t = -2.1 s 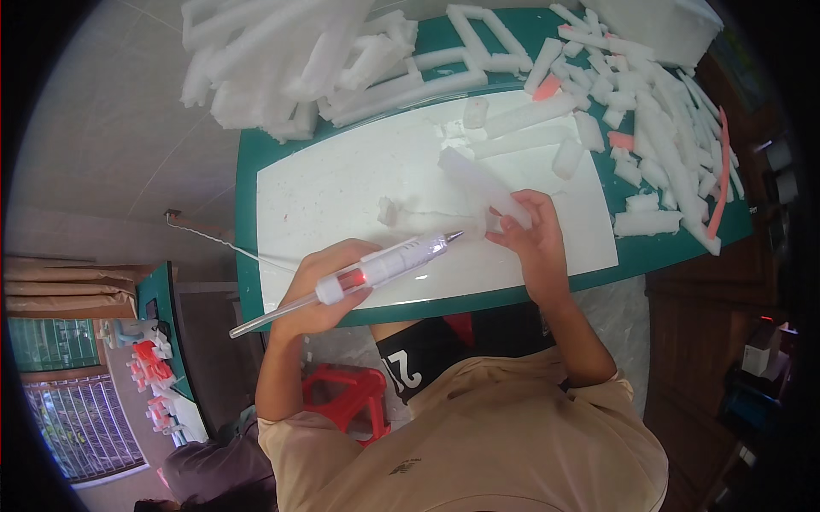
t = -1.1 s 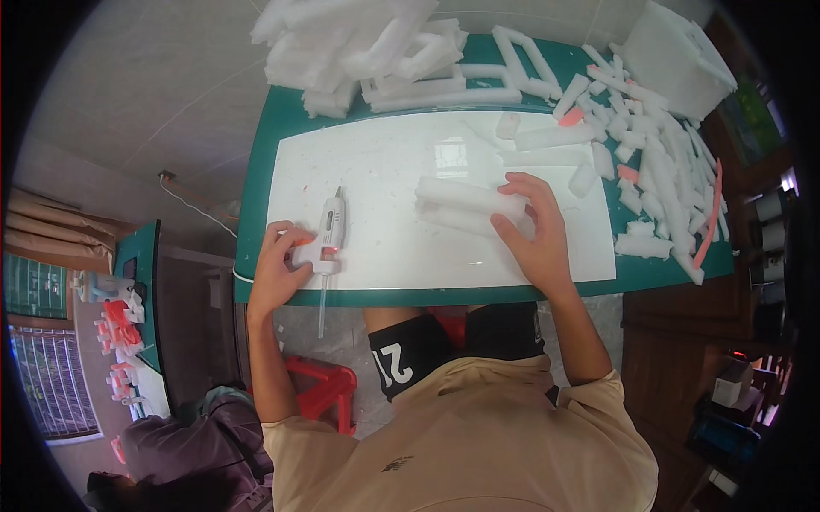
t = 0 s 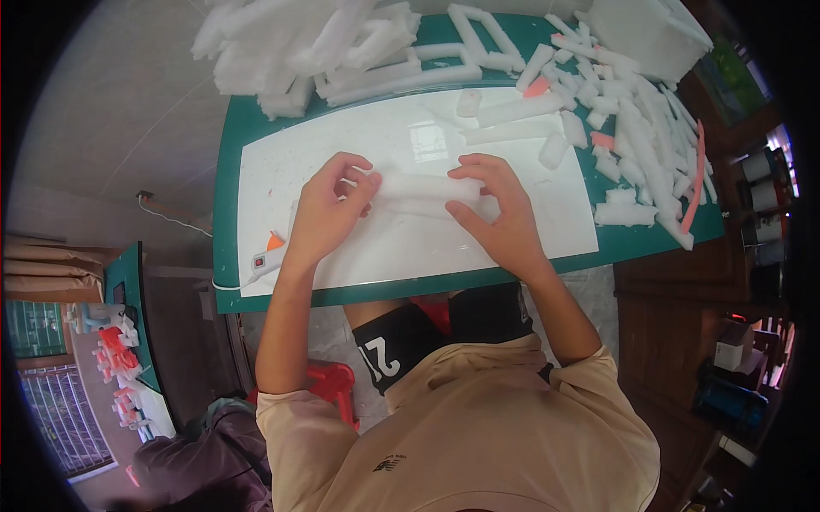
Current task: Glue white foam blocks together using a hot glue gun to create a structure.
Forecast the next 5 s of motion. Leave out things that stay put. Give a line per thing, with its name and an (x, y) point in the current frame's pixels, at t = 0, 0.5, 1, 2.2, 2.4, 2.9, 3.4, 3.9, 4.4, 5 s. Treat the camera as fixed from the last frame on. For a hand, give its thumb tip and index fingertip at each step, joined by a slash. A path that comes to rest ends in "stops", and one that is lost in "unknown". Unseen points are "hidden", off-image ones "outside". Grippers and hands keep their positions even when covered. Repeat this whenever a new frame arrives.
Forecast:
right hand: (456, 209)/(459, 179) (475, 186)/(471, 168) (475, 183)/(468, 170) (476, 205)/(473, 179) (477, 202)/(475, 177) (478, 201)/(476, 176) (481, 191)/(477, 176) (481, 189)/(482, 167) stops

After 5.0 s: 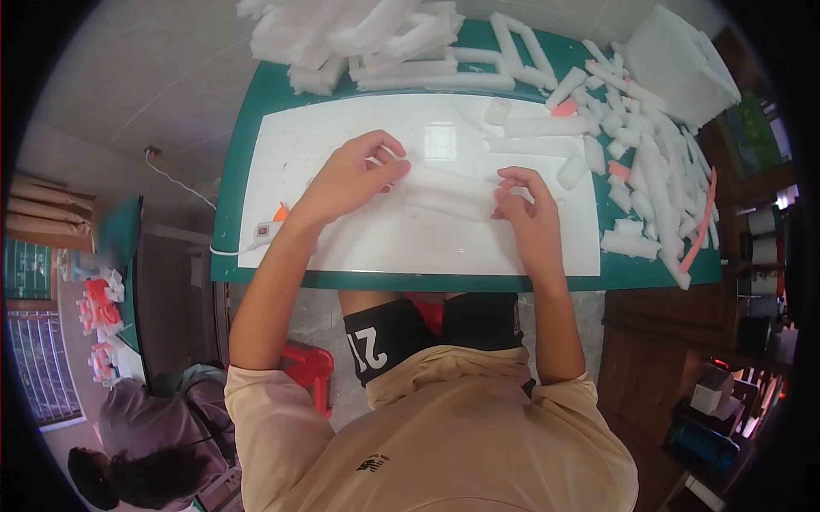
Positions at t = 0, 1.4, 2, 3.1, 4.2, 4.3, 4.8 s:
long white foam strip: (451, 182) (442, 187) (516, 117) (502, 67) stops
U-shaped white foam frame: (446, 205) (439, 206) (491, 151) (508, 42) stops
left hand: (405, 168)/(399, 162) (388, 305)/(385, 288) (399, 308)/(398, 292) (454, 348)/(465, 343) (429, 265)/(437, 261) (430, 266)/(438, 263) (435, 271)/(444, 267)
right hand: (498, 196)/(501, 175) (477, 233)/(492, 168) (526, 192)/(556, 155) (663, 264)/(667, 253) (698, 203)/(690, 196) (701, 203)/(696, 191) (698, 223)/(708, 217)

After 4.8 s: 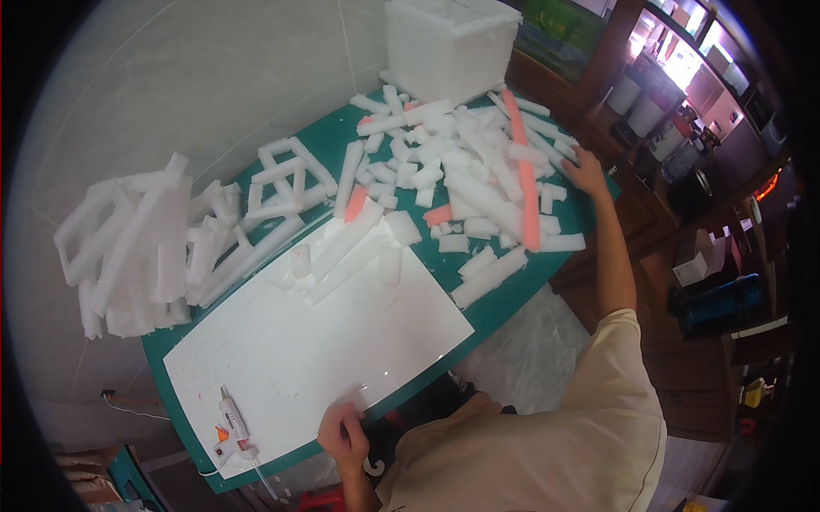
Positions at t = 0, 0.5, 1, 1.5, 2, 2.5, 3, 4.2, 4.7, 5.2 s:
medium white foam strip: (566, 151) (568, 165) (564, 168) (576, 163) (550, 247) (429, 400) (437, 383) (377, 401) (413, 383) (431, 316)
left hand: (346, 411)/(350, 405) (349, 408)/(354, 402) (355, 408)/(360, 402) (363, 410)/(364, 402) (376, 406)/(373, 396) (408, 426)/(400, 418) (426, 406)/(416, 399) (360, 436)/(358, 432) (393, 421)/(386, 415) (376, 400)/(355, 380)
right hand: (567, 161)/(573, 146) (575, 164)/(579, 161) (560, 171)/(567, 157) (573, 164)/(576, 152) (543, 245)/(532, 236) (455, 414)/(441, 398) (479, 361)/(466, 350) (527, 273)/(531, 274) (524, 345)/(515, 322) (501, 216)/(491, 171)

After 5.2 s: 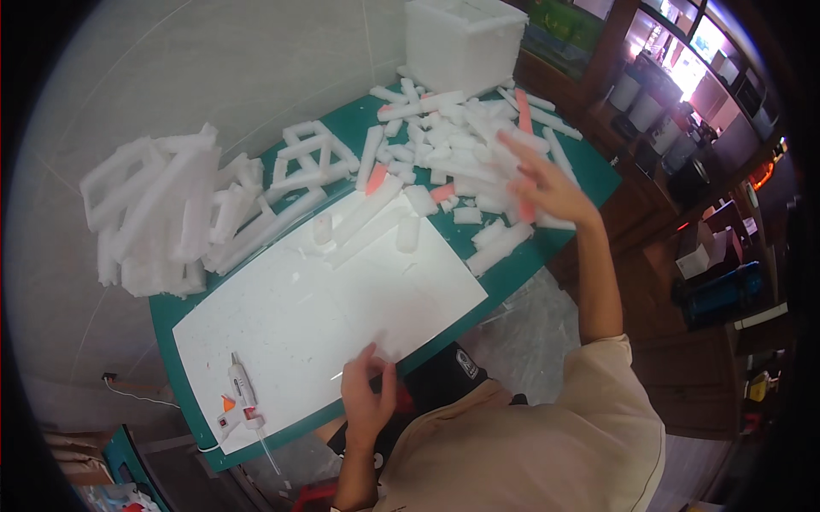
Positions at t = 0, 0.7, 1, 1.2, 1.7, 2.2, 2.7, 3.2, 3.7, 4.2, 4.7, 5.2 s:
medium white foam strip: (441, 295) (463, 204) stops
small white foam block: hidden hidden hidden hidden hidden hidden hidden hidden hidden hidden (489, 147) (425, 241)
left hand: (390, 367)/(370, 345) (393, 365)/(388, 352) (393, 365)/(390, 352) (393, 363)/(390, 351) (391, 364)/(389, 352) (391, 365)/(388, 352) (390, 365)/(390, 353) (391, 366)/(391, 354) (392, 365)/(390, 352) (391, 363)/(391, 352) (393, 363)/(390, 352) (398, 359)/(379, 337)
right hand: (513, 186)/(504, 147) (520, 166)/(515, 140) (526, 138)/(530, 129) (523, 141)/(520, 133) (495, 146)/(497, 123) (504, 117)/(507, 102) (481, 140)/(480, 118) (513, 126)/(500, 120) (498, 145)/(489, 132) (495, 142)/(485, 130) (486, 157)/(480, 141) (434, 262)/(422, 223)

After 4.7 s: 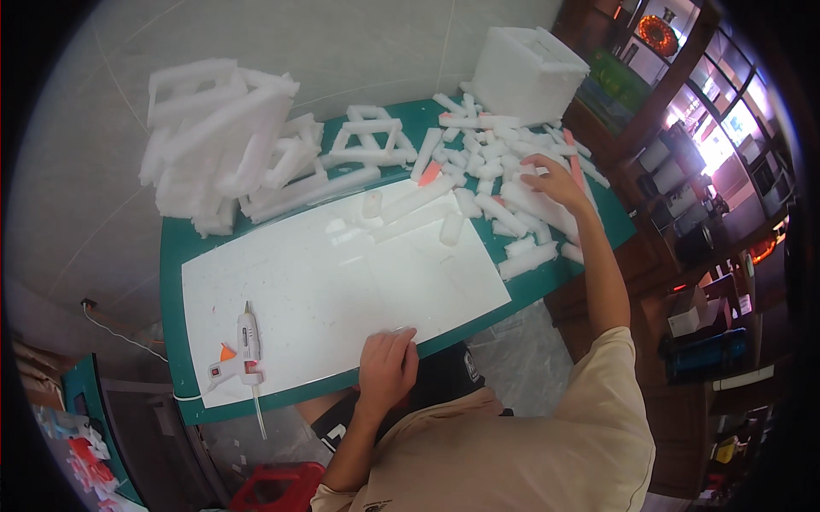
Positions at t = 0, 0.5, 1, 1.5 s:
small white foam block: (532, 173) (476, 234) (423, 298) (418, 322)
left hand: (410, 346)/(413, 335) (424, 340)/(412, 314) (388, 324)/(368, 306) (380, 340)/(377, 317)
right hand: (527, 181)/(525, 166) (479, 254)/(477, 218) (429, 317)/(415, 288) (422, 329)/(406, 307)

